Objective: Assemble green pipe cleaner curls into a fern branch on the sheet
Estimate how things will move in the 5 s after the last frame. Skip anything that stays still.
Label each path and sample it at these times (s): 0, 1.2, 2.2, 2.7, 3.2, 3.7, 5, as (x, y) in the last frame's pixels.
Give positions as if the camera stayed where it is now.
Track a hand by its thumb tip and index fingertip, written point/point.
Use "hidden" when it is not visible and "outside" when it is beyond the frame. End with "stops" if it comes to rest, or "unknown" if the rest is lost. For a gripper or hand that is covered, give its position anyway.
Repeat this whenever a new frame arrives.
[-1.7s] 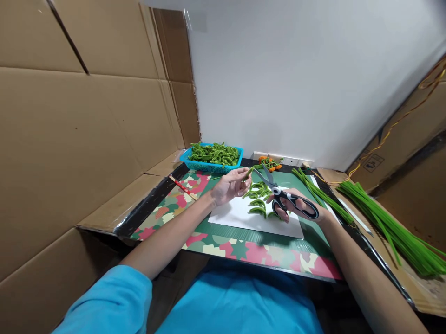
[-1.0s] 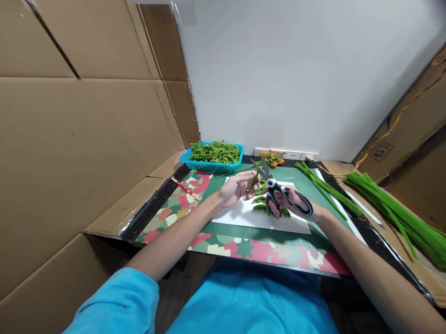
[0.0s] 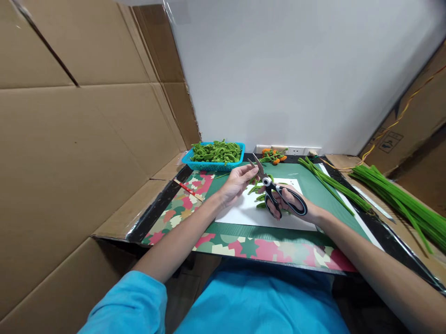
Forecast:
left hand: (261, 169)/(261, 171) (261, 173)/(263, 178) (263, 173)/(264, 180) (265, 174)/(261, 185) (266, 177)/(263, 186) (266, 178)/(263, 188) (266, 175)/(265, 185)
right hand: (282, 190)/(264, 196) (263, 201)/(261, 197) (277, 189)/(270, 201) (278, 185)/(266, 202) (276, 189)/(268, 204) (276, 209)/(273, 205) (279, 188)/(273, 203)

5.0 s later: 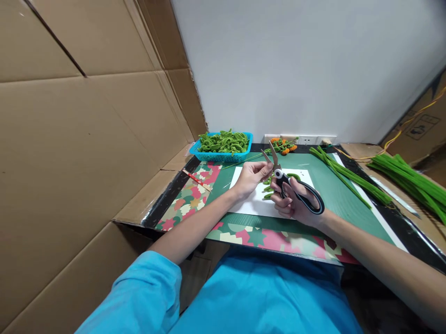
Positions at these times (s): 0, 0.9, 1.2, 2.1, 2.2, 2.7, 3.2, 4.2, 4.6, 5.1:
black and white scissors: (286, 183) (290, 179) (288, 179) (329, 162) (330, 162) (323, 164) (323, 165) (318, 169) (335, 182) (335, 182)
short green pipe cleaner curl: (271, 163) (273, 164) (272, 163) (256, 157) (255, 156) hidden hidden (258, 167) (274, 173) (279, 176)
left hand: (274, 164)/(272, 175) (273, 161)/(273, 172) (274, 162)/(270, 173) (261, 154)/(261, 154) (258, 152)/(259, 153) (252, 166)/(247, 170) (253, 164)/(253, 165) (260, 161)/(259, 154) (273, 178)/(272, 151) (278, 179)/(277, 178)
right hand: (288, 177)/(281, 193) (287, 189)/(284, 189) (287, 184)/(283, 190) (321, 153)/(312, 156) (313, 158)/(312, 156) (317, 172)/(317, 162) (318, 169)/(315, 160) (320, 173)/(316, 167) (285, 176)/(281, 172) (283, 179)/(279, 181)

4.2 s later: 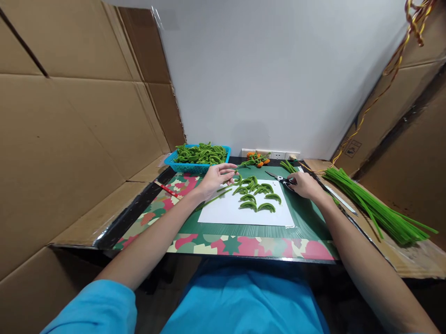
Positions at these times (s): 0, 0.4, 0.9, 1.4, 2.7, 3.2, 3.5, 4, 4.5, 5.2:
short green pipe cleaner curl: (236, 179) (250, 185) (254, 187) stops
left hand: (237, 173)/(237, 168) (249, 190)/(248, 165) (253, 190)/(253, 190) (251, 192)/(252, 192) (253, 193)/(254, 193) (251, 191)/(253, 191) (251, 189)/(252, 189) stops
right hand: (290, 185)/(286, 180) (260, 187)/(257, 184) (257, 190)/(255, 192) (257, 192)/(253, 195) (257, 193)/(253, 195) (256, 192)/(254, 194) (258, 188)/(256, 189) stops

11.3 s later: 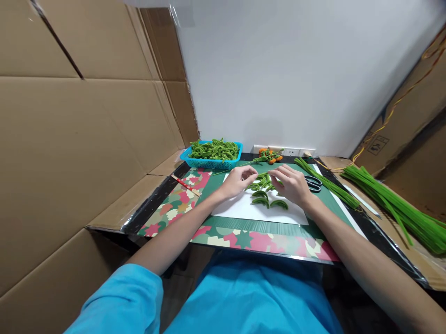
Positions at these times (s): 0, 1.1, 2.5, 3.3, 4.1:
right hand: (273, 176)/(266, 176) (266, 184)/(256, 183) (264, 181)/(254, 173) (263, 181)/(258, 175) (263, 179)/(258, 175)

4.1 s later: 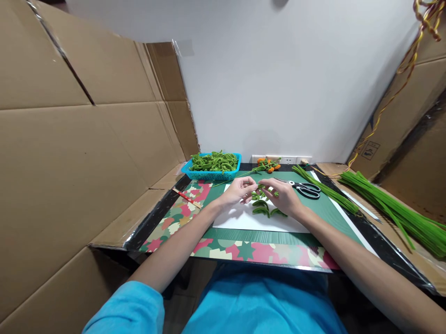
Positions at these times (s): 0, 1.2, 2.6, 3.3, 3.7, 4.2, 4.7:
right hand: (263, 189)/(258, 185) (264, 189)/(260, 189) (260, 184)/(261, 189) (260, 185)/(261, 191) (260, 186)/(263, 194) (262, 189)/(260, 190) (261, 182)/(259, 196)

